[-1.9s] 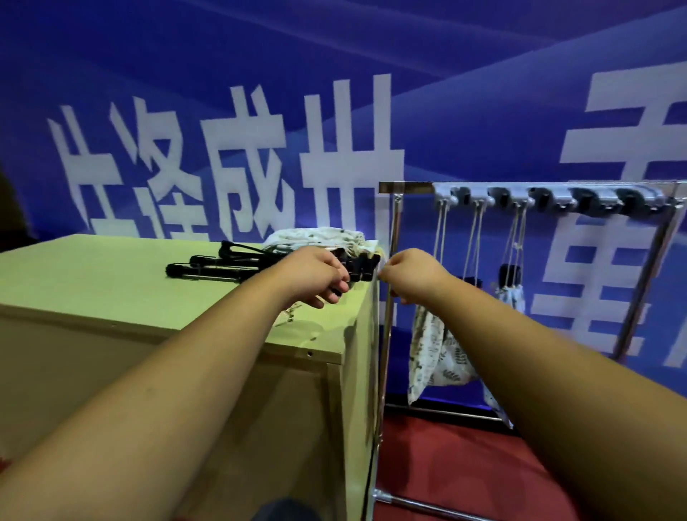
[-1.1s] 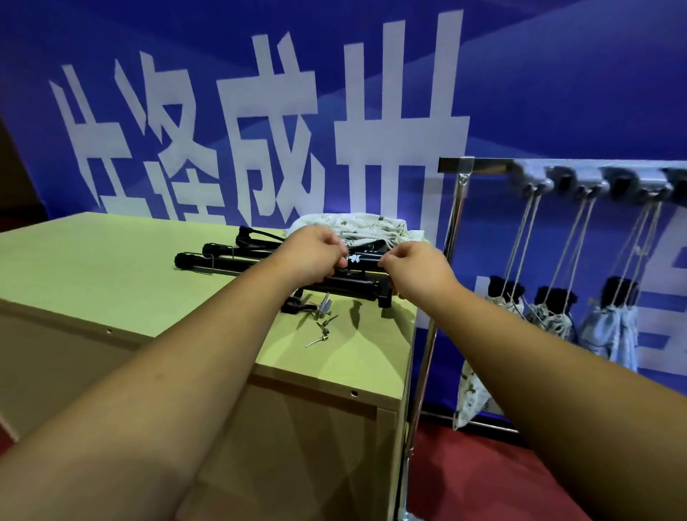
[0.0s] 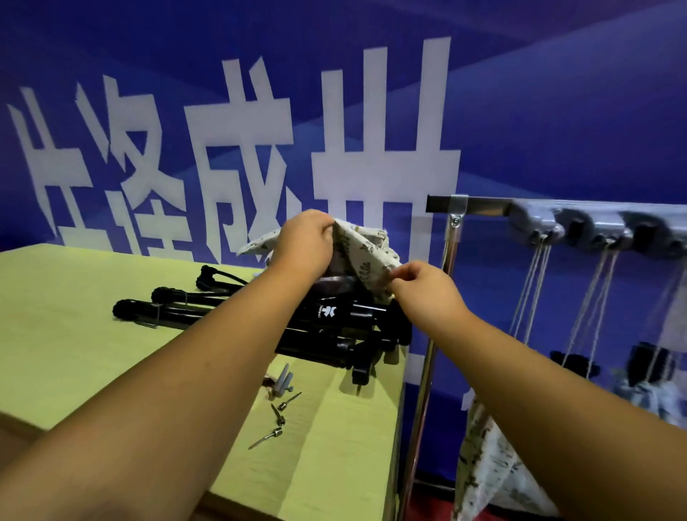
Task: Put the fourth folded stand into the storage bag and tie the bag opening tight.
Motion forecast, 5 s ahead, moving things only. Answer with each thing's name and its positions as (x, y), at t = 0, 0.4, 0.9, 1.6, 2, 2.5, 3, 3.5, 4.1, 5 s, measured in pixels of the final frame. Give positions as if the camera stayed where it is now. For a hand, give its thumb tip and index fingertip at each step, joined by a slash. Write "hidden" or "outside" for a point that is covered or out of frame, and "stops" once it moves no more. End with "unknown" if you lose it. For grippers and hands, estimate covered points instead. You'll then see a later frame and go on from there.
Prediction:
white leaf-print drawstring bag: (356, 250) (323, 278) (291, 253) (482, 424) (439, 404) (426, 401) (439, 422) outside outside outside
cream patterned drawstring bag: hidden hidden (227, 353) (311, 305) (309, 298) (322, 253) (311, 280) stops
left hand: (324, 225)/(330, 226) (315, 226)/(319, 210) (262, 182)/(258, 133) (305, 333)/(315, 339) (292, 321)/(298, 283) (307, 270)/(333, 228) (427, 311)/(412, 302) (359, 423)/(393, 413) outside (228, 453)/(227, 454)
right hand: (395, 280)/(390, 273) (363, 288)/(393, 236) (389, 184)/(379, 177) (478, 264)/(470, 270) (434, 294)/(439, 305) (413, 296)/(414, 305) (425, 301)/(413, 297) (486, 321)/(461, 324) outside (263, 439)/(294, 440)

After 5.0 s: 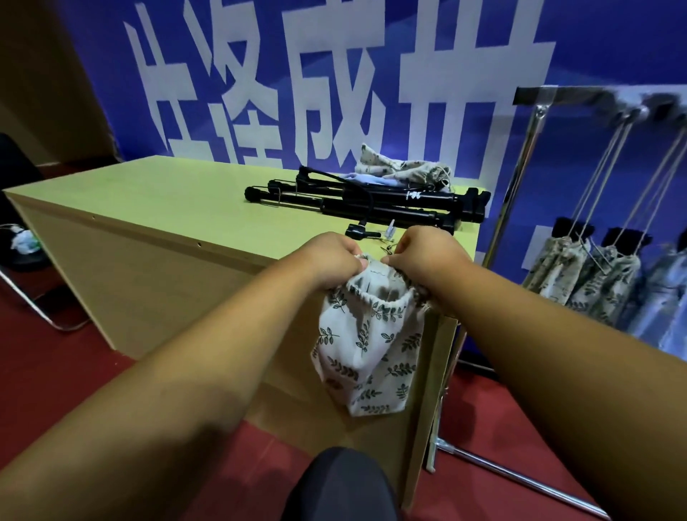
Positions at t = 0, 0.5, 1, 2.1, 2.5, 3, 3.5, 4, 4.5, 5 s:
white leaf-print drawstring bag: (368, 342) (367, 343) (379, 345) (482, 473) (477, 479) (448, 509) (448, 509) (448, 509) (448, 509) hidden
left hand: (365, 259)/(361, 263) (367, 254)/(358, 255) (378, 271)/(374, 272) (478, 439)/(486, 426) (460, 435)/(467, 440) (471, 432)/(467, 435) (499, 418)/(502, 427) (499, 287)/(504, 299) (392, 203)/(400, 209) (375, 202)/(365, 203)
right hand: (382, 259)/(402, 262) (385, 254)/(398, 265) (390, 282)/(403, 284) (549, 411)/(561, 433) (539, 439)/(555, 453) (528, 437)/(529, 451) (521, 409)/(514, 418) (518, 273)/(506, 278) (456, 196)/(446, 204) (422, 201)/(420, 198)

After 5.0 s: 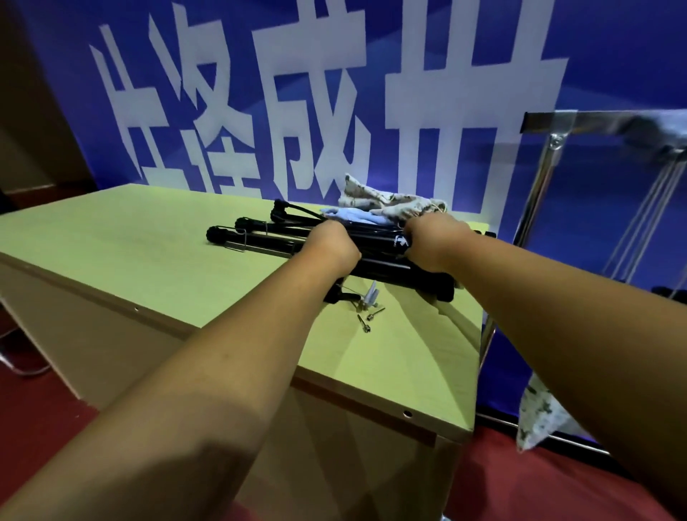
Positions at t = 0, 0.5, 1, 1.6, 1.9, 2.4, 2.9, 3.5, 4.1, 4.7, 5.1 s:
black folded stand (pump) with white logo: (367, 237) (368, 231) (366, 225) (371, 219) (376, 217) (370, 238) (382, 222) (369, 193) (387, 147) (413, 120) (417, 129)
black folded stand (pump) with hose: (306, 221) (306, 221) (306, 221) (306, 221) (306, 221) (306, 221) (306, 221) (347, 202) (360, 178) (382, 164) (392, 153)
left hand: (355, 253)/(343, 252) (333, 239)/(334, 242) (344, 247)/(345, 235) (345, 236)/(341, 213) (350, 231)/(350, 208) (377, 162)/(380, 171) (361, 199)/(381, 184) (366, 219)/(367, 211) (377, 197)/(376, 189) (389, 171)/(375, 155) (404, 162)/(386, 146)
right hand: (413, 249)/(411, 243) (424, 249)/(421, 249) (423, 243)/(419, 241) (421, 238)/(417, 231) (423, 237)/(420, 221) (425, 251)/(416, 237) (428, 238)/(425, 221) (431, 224)/(425, 208) (420, 197)/(428, 204) (442, 172)/(444, 194) (444, 175)/(448, 206)

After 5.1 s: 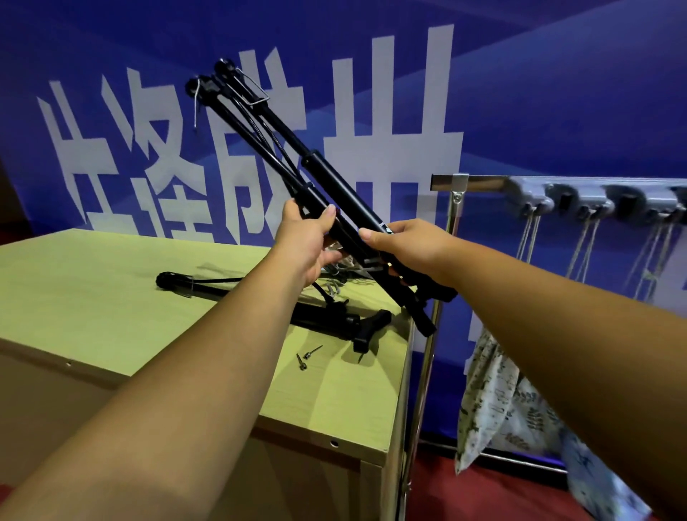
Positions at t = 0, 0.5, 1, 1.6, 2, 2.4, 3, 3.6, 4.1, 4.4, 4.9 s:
black folded stand (pump) with white logo: (339, 190) (375, 177) (391, 171) (409, 151) (442, 145) (521, 228) (542, 425) (525, 451) (545, 442) (556, 445) (585, 449)
black folded stand (pump) with hose: (320, 209) (309, 225) (301, 256) (312, 282) (321, 293) stops
left hand: (333, 216)/(318, 201) (318, 230)/(305, 218) (311, 254)/(310, 260) (301, 262)/(307, 262) (354, 163)/(351, 169) (415, 195)/(376, 189) (510, 400)/(506, 412) (503, 505)/outside outside outside outside
right hand: (362, 228)/(370, 252) (390, 213)/(399, 235) (408, 219)/(413, 238) (423, 207)/(426, 236) (455, 218)/(452, 239) (546, 336)/(524, 358) (542, 494)/(542, 511) (526, 493)/(525, 506) (535, 471)/(532, 484) (542, 466)/(551, 488) (569, 458)/(553, 454)

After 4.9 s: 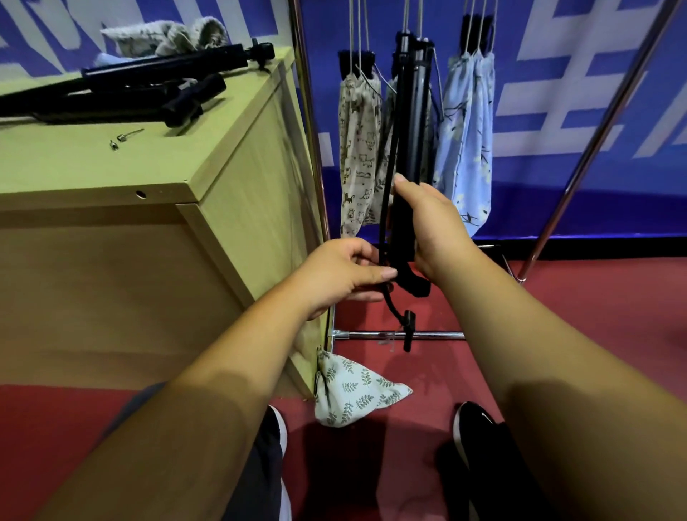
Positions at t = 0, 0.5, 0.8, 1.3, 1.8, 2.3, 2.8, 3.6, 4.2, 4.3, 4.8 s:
white leaf-print drawstring bag: (354, 391) (354, 391) (354, 391) (354, 391) (354, 391) (354, 391) (354, 391) (374, 376) (356, 347) (348, 339) (339, 330)
black folded stand (pump) with white logo: (409, 161) (408, 162) (407, 164) (397, 164) (411, 214) (427, 294) (436, 358) (419, 358) (413, 361) (414, 364) (390, 335)
left hand: (391, 276)/(384, 268) (408, 290)/(400, 267) (401, 291)/(406, 272) (397, 293)/(399, 276) (371, 315)/(368, 300) (368, 346)/(358, 336) (379, 358)/(369, 327) (358, 377)/(365, 371) (342, 301)/(352, 300) (326, 293)/(342, 297) (347, 294)/(336, 297)
right hand: (389, 167)/(396, 185) (377, 207)/(393, 212) (377, 214)/(391, 216) (370, 211)/(378, 213) (391, 209)/(416, 235) (387, 304)/(380, 291) (422, 362)/(425, 361) (409, 359)/(415, 358) (369, 299)/(371, 313) (358, 298)/(357, 313) (367, 282)/(366, 281)

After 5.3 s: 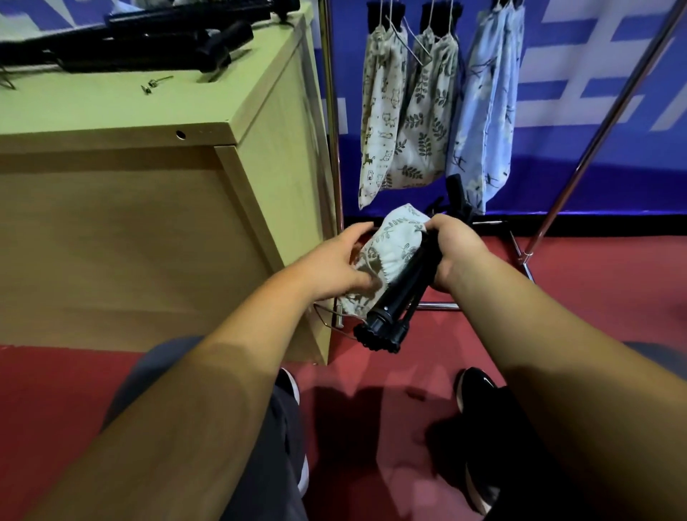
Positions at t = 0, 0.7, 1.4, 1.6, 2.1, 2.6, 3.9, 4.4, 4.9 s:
white leaf-print drawstring bag: (384, 256) (365, 311) (385, 298) (391, 297) (399, 297) (393, 299) (374, 288) (355, 294) (348, 292)
black folded stand (pump) with white logo: (414, 276) (425, 295) (428, 297) (431, 296) (442, 290) (447, 295) (452, 295) (444, 294) (456, 295)
left hand: (370, 284)/(376, 220) (373, 237)/(384, 240) (374, 235)/(382, 229) (359, 236)/(375, 236) (347, 255)/(371, 250) (377, 246)/(391, 247) (351, 253)/(359, 259) (340, 259)/(343, 260) (330, 254)/(334, 255)
right hand: (420, 233)/(408, 232) (386, 248)/(387, 252) (384, 252)/(392, 248) (384, 255)/(398, 249) (401, 267)/(407, 252) (399, 258)/(408, 251) (394, 244)/(422, 240) (400, 249)/(408, 252) (409, 255)/(417, 258)

